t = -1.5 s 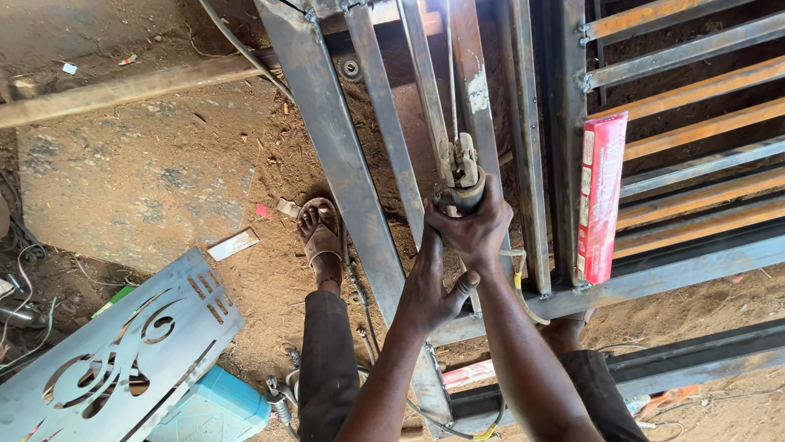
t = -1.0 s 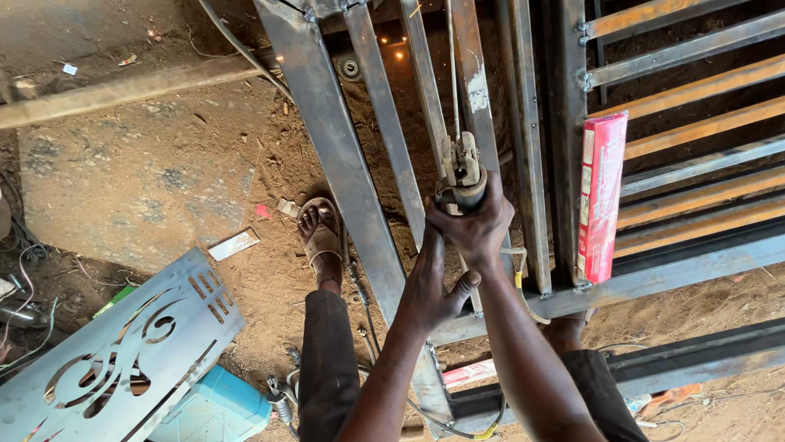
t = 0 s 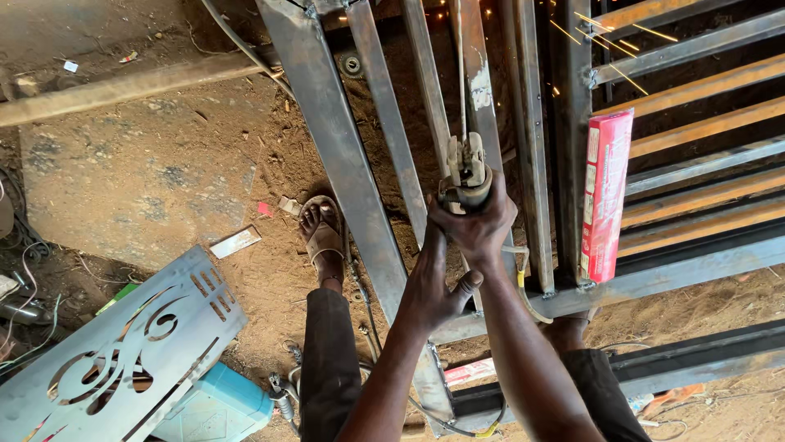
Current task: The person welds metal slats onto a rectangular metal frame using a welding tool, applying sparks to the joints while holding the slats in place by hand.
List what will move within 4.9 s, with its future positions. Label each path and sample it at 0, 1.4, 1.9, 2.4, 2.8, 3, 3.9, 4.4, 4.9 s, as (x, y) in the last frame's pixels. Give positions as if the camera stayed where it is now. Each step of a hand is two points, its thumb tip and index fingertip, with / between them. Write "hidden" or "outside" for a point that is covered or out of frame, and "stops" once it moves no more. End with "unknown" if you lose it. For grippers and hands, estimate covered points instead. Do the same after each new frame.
welding electrode holder with rod: (466, 177) (465, 174) (469, 174) (472, 170) (473, 170) (473, 169) (472, 166) (484, 170) (479, 172)
right hand: (432, 193)/(470, 171) (429, 194)/(468, 171) (432, 190)/(472, 173) (435, 190)/(474, 173) (436, 190)/(475, 171) (436, 190)/(473, 171) (444, 190)/(486, 163) (446, 191)/(481, 169) (443, 195)/(479, 172)

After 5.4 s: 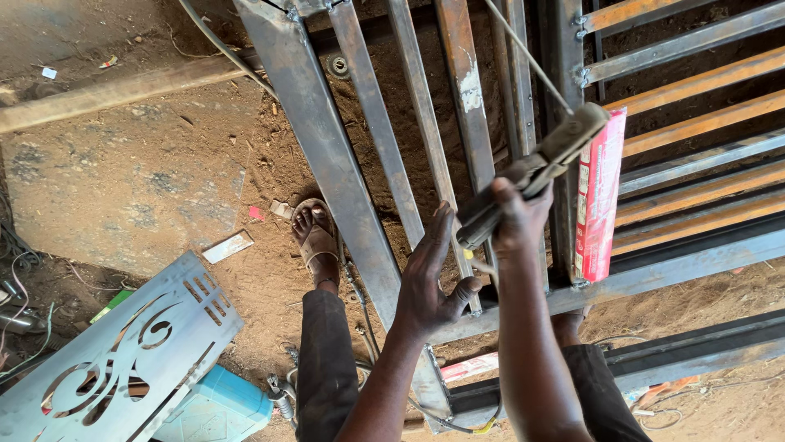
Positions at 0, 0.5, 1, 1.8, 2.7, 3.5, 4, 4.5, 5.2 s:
welding electrode holder with rod: (534, 169) (483, 167) (544, 162) (553, 183) (470, 172) (475, 167) (476, 165) (476, 162) (548, 292)
left hand: (474, 283)/(443, 210) (471, 280)/(438, 209) (471, 276)/(441, 210) (451, 259)/(420, 204) (462, 269)/(432, 212) (461, 275)/(433, 212) (463, 274)/(434, 209) (460, 273)/(436, 211) (505, 342)/(504, 292)
right hand: (492, 185)/(521, 163) (446, 189)/(483, 167) (486, 186)/(521, 160) (575, 178)/(546, 163) (434, 198)/(469, 170) (438, 193)/(472, 168) (437, 195)/(471, 173) (436, 193)/(471, 165) (503, 312)/(539, 281)

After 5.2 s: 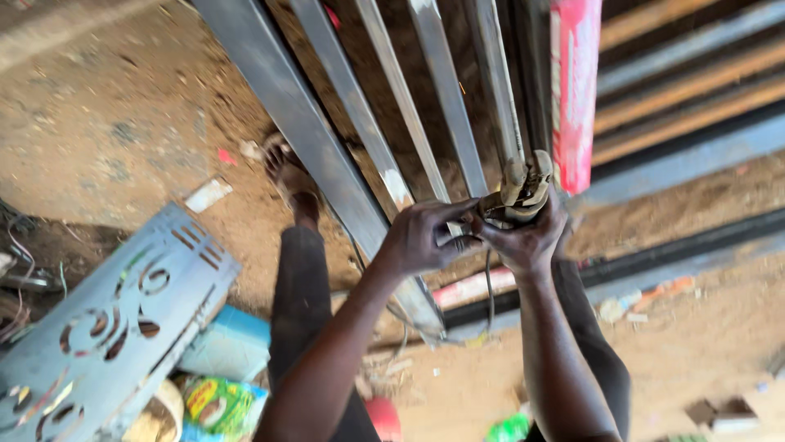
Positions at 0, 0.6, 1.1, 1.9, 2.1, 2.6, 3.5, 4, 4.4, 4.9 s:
welding electrode holder with rod: (520, 194) (551, 334) (511, 332) (512, 327) (512, 328) (512, 327) (515, 324) stops
left hand: (477, 249)/(477, 201) (553, 367)/(548, 345) (511, 365)/(505, 342) (509, 359)/(504, 333) (510, 358)/(503, 332) (509, 357)/(499, 331) (513, 356)/(508, 336) stops
right hand: (471, 217)/(509, 182) (544, 364)/(563, 326) (504, 360)/(524, 337) (504, 353)/(522, 330) (504, 353)/(523, 331) (504, 352)/(523, 332) (507, 350)/(528, 328) stops

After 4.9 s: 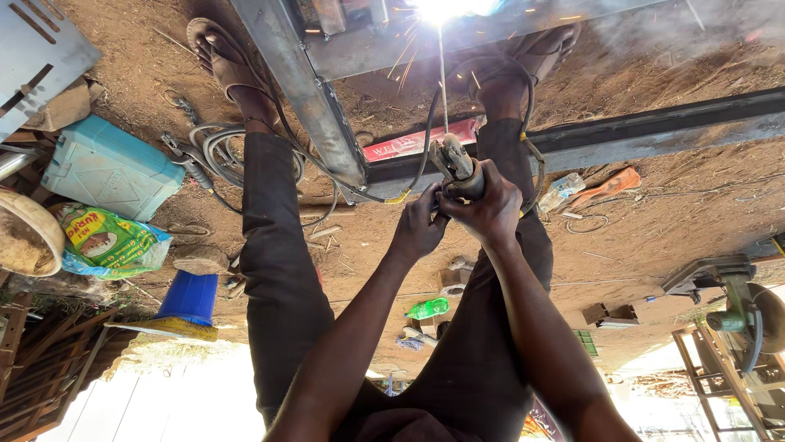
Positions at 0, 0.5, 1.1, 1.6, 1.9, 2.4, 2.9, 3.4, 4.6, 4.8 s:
welding electrode holder with rod: (457, 168) (458, 166) (461, 173) (433, 177) (433, 176) (432, 174) (435, 172) (437, 170) (418, 168) (420, 167)
left hand: (448, 211)/(442, 184) (449, 209)/(445, 184) (448, 211)/(445, 184) (437, 218)/(430, 189) (437, 214)/(427, 187) (437, 212)/(428, 188) (437, 214)/(430, 186) (439, 212)/(427, 183) (429, 207)/(418, 181) (429, 206)/(416, 181)
right hand: (440, 192)/(470, 169) (439, 190)/(470, 168) (440, 193)/(470, 167) (425, 203)/(448, 175) (424, 200)/(446, 170) (422, 200)/(443, 168) (421, 198)/(445, 169) (424, 196)/(450, 170) (412, 197)/(428, 161) (412, 196)/(428, 161)

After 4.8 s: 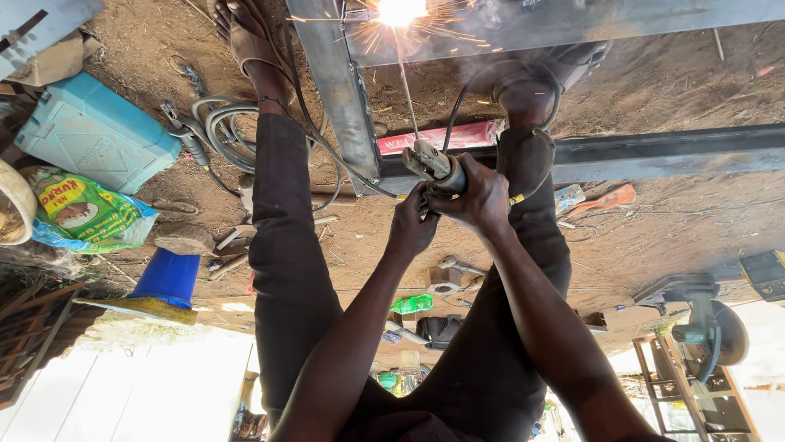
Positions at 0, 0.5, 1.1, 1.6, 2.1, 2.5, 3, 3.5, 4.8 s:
welding electrode holder with rod: (435, 167) (435, 166) (436, 166) (437, 165) (436, 164) (436, 165) (433, 168) (436, 169) (607, 156)
left hand: (438, 207)/(428, 179) (439, 210)/(429, 179) (441, 206)/(436, 185) (439, 205)/(438, 185) (439, 205)/(438, 178) (439, 204)/(435, 182) (436, 207)/(433, 182) (439, 205)/(430, 178) (417, 184)/(412, 166)
right hand: (428, 196)/(448, 162) (429, 195)/(450, 162) (426, 194)/(449, 158) (427, 196)/(449, 162) (428, 194)/(446, 156) (428, 195)/(450, 159) (426, 195)/(451, 157) (426, 194)/(447, 158) (583, 181)/(623, 160)

